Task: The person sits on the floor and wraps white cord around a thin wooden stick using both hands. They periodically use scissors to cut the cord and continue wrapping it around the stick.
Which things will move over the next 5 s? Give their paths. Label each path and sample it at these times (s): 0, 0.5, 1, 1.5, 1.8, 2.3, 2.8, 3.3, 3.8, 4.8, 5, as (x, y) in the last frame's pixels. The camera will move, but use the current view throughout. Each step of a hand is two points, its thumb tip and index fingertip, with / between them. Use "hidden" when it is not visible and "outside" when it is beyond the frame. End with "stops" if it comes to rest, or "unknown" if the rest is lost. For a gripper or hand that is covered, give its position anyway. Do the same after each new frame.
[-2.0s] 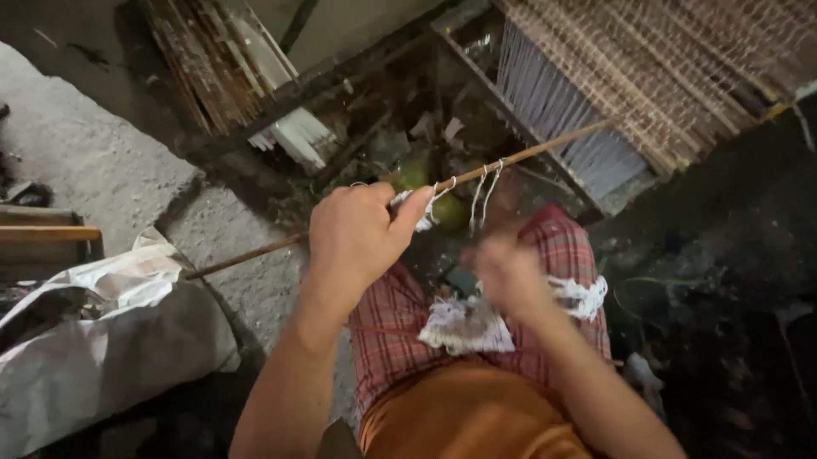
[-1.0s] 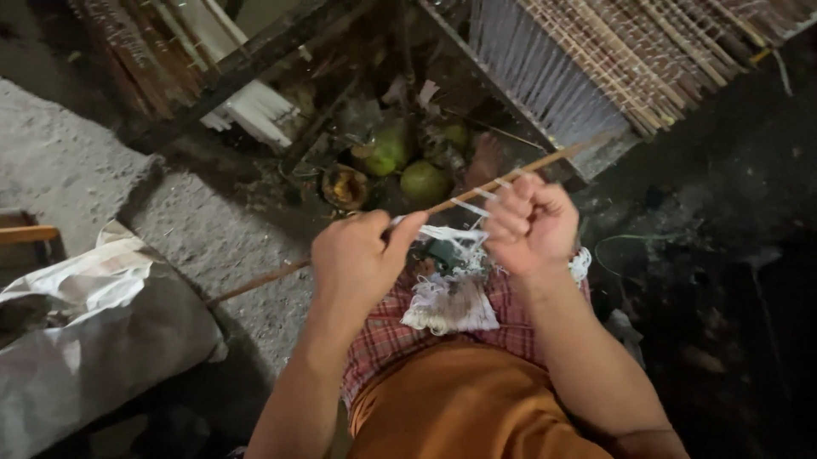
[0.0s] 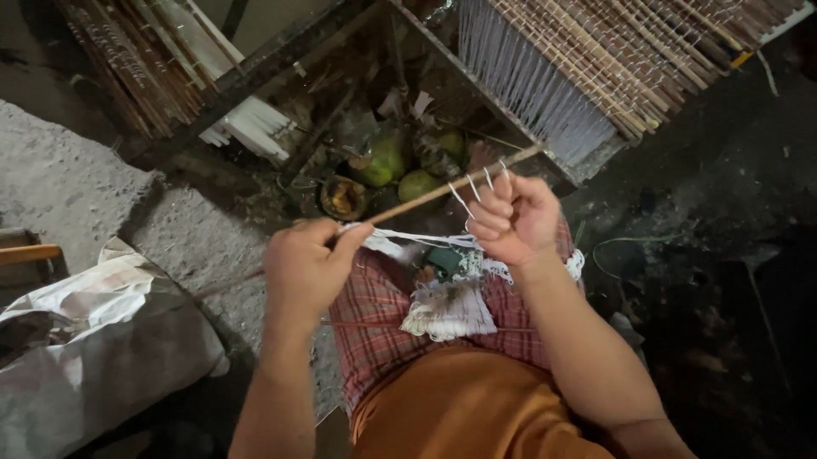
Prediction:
thin wooden stick: (377, 219) (272, 157) (287, 175) (337, 177) (344, 198) (349, 209) (350, 214) (349, 215) (349, 214) (353, 217) (345, 216)
bunch of white cord loops: (402, 240) (307, 207) (316, 218) (346, 212) (346, 234) (347, 249) (346, 255) (343, 257) (346, 256) (342, 258) (334, 255)
left hand: (374, 232)/(347, 244) (253, 174)/(222, 238) (295, 187)/(267, 202) (319, 210)/(295, 229) (331, 225)/(301, 269) (321, 241)/(310, 272) (335, 235)/(309, 280) (336, 236)/(314, 281) (333, 238)/(313, 278) (341, 237)/(312, 271) (330, 235)/(301, 267)
right hand: (521, 182)/(514, 201) (466, 206)/(473, 218) (416, 213)/(410, 212) (353, 155)/(347, 163) (363, 176)/(358, 179) (360, 225)/(358, 221) (366, 214)/(364, 221) (354, 228)/(356, 231) (380, 202)/(373, 205) (431, 182)/(425, 184) (430, 183)/(423, 185)

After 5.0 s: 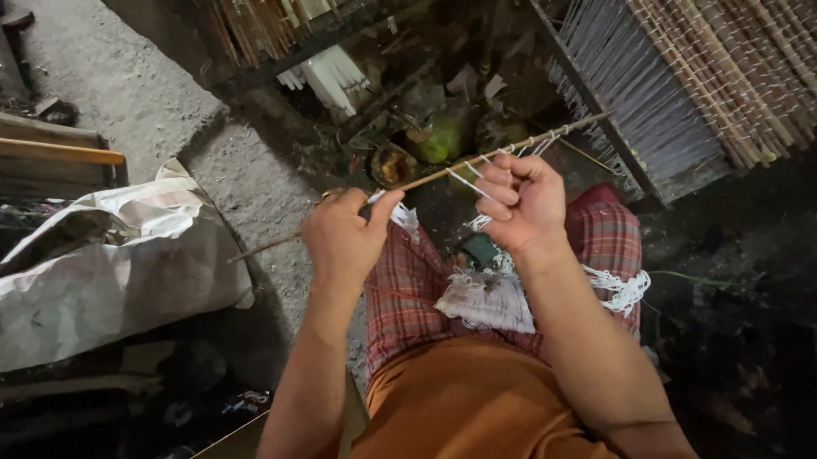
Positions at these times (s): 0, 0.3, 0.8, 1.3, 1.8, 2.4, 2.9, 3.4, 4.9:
thin wooden stick: (424, 180) (412, 178) (384, 138) (404, 155) (456, 148) (465, 150) (470, 150) (473, 147) (476, 147)
bunch of white cord loops: (403, 217) (396, 222) (372, 196) (390, 213) (398, 220) (393, 220) (391, 225) (400, 225) (402, 222)
left hand: (406, 195)/(369, 221) (392, 190)/(360, 229) (358, 158)/(337, 200) (379, 180)/(374, 174) (383, 202)/(366, 211) (374, 207)/(360, 239) (372, 215)/(363, 234) (391, 212)/(366, 241) (399, 213)/(374, 241)
right hand: (514, 166)/(507, 165) (499, 172)/(497, 187) (476, 207)/(480, 218) (442, 201)/(442, 201) (433, 157)/(430, 165) (393, 206)/(393, 203) (391, 215)/(394, 215) (412, 204)/(410, 204) (411, 210)/(412, 204)

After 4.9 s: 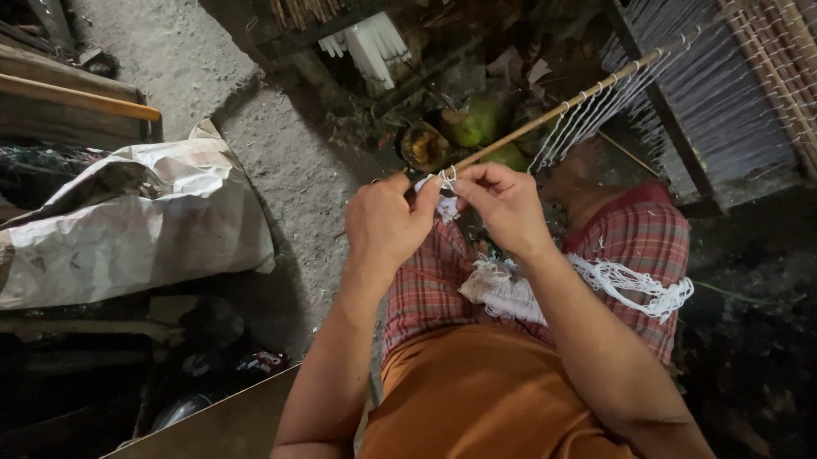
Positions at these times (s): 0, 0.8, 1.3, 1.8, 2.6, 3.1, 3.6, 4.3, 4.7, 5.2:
thin wooden stick: (534, 124) (536, 124) (539, 126) (538, 127) (539, 129) (541, 131) (545, 132) (544, 130) (550, 136) (556, 130)
bunch of white cord loops: (444, 196) (441, 198) (442, 203) (450, 203) (449, 204) (449, 205) (455, 203) stops
right hand: (454, 185)/(456, 179) (473, 170)/(461, 177) (462, 177)/(464, 183) (471, 174)/(468, 180) (451, 193)/(453, 189) (462, 180)/(460, 184) (493, 166)/(486, 177) (490, 167)/(486, 175) (505, 177)/(498, 177) (504, 176)/(493, 181)

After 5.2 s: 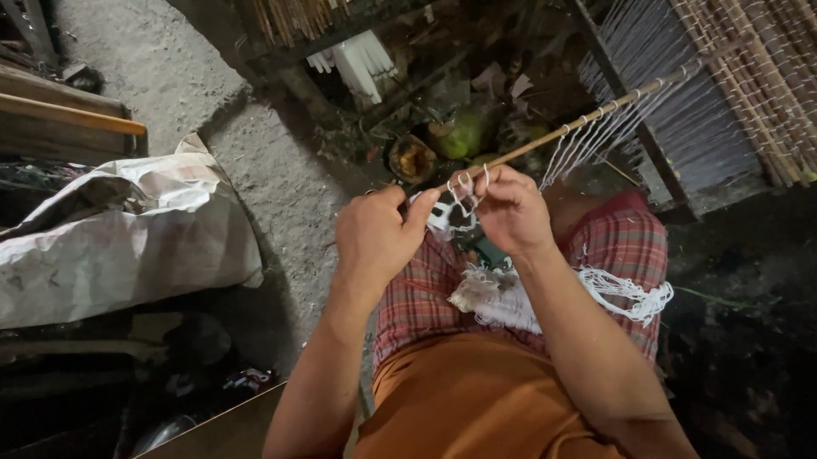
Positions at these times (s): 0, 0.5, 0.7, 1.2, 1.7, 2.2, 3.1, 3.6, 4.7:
thin wooden stick: (536, 143) (535, 141) (536, 143) (534, 144) (529, 149) (530, 143) (478, 106) (494, 133) (522, 127)
bunch of white cord loops: (447, 214) (450, 210) (449, 214) (448, 210) (455, 224) (449, 208) (409, 202) (422, 211) (429, 212)
left hand: (439, 199)/(404, 230) (437, 199)/(404, 231) (440, 200)/(406, 231) (444, 200)/(404, 233) (441, 200)/(400, 231) (424, 192)/(391, 220) (394, 166)/(365, 195) (420, 185)/(400, 180) (420, 192)/(386, 230)
right hand: (489, 187)/(478, 192) (503, 178)/(491, 183) (485, 186)/(476, 193) (501, 183)/(490, 190) (530, 176)/(526, 179) (550, 161)/(542, 174) (491, 205)/(497, 217) (446, 166)/(438, 170) (431, 192)/(424, 191)

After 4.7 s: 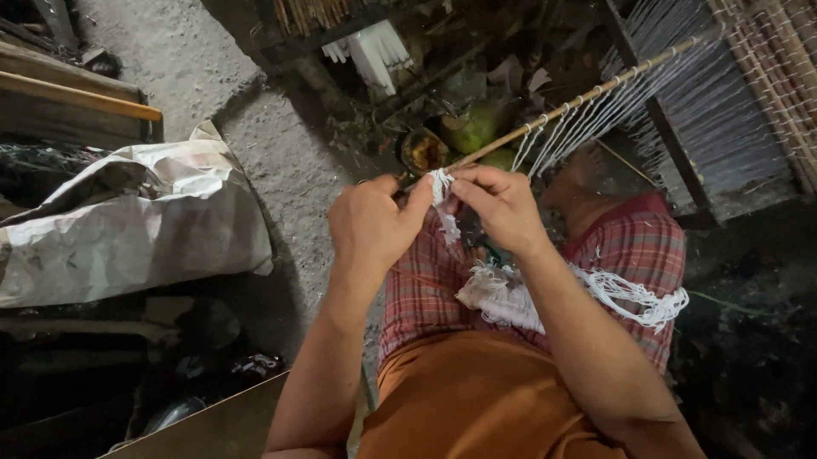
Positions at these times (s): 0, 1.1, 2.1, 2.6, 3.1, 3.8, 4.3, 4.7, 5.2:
thin wooden stick: (543, 120) (561, 126) (560, 126) (565, 131) (564, 129) (567, 129) (564, 131) (568, 136) (574, 140)
bunch of white cord loops: (443, 204) (444, 202) (449, 207) (448, 208) (452, 207) (451, 212) (449, 210) (449, 215) (462, 224)
left hand: (434, 183)/(399, 221) (449, 187)/(403, 222) (450, 188)/(403, 225) (442, 188)/(408, 231) (438, 190)/(409, 226) (444, 195)/(410, 220) (442, 194)/(410, 222) (443, 196)/(411, 226) (455, 197)/(421, 225)
right hand: (446, 184)/(439, 183) (463, 187)/(457, 187) (493, 167)/(485, 174) (446, 200)/(453, 196) (472, 186)/(471, 187) (508, 166)/(495, 172) (514, 162)/(498, 172) (500, 178)/(500, 180) (537, 180)/(530, 186)

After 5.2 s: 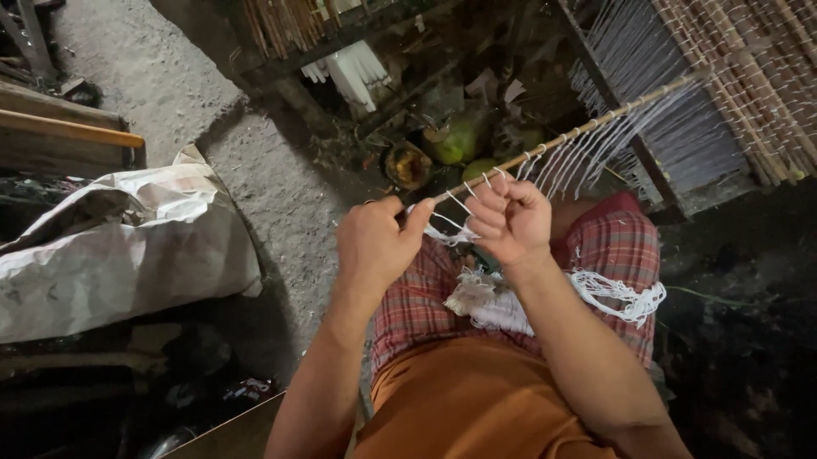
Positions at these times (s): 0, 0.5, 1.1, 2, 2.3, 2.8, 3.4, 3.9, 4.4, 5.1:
thin wooden stick: (543, 148) (530, 145) (510, 94) (499, 106) (501, 110) (492, 102) (504, 100) (508, 92) (522, 96) (524, 104)
bunch of white cord loops: (444, 233) (440, 221) (400, 202) (395, 208) (397, 212) (396, 215) (408, 229) (397, 226) (408, 230) (409, 225)
left hand: (434, 207)/(404, 236) (422, 200)/(395, 222) (394, 167)/(366, 197) (391, 175)/(368, 206) (395, 180)/(369, 210) (385, 178)/(363, 214) (391, 197)/(369, 160) (372, 224)/(384, 195) (379, 221)/(396, 206) (376, 223)/(389, 210)
right hand: (513, 187)/(507, 193) (509, 183)/(501, 186) (481, 214)/(484, 225) (468, 221)/(471, 223) (473, 224)/(472, 221) (479, 232)/(477, 233) (410, 170)/(411, 191) (404, 193)/(400, 196) (447, 177)/(442, 181) (447, 187)/(444, 190)

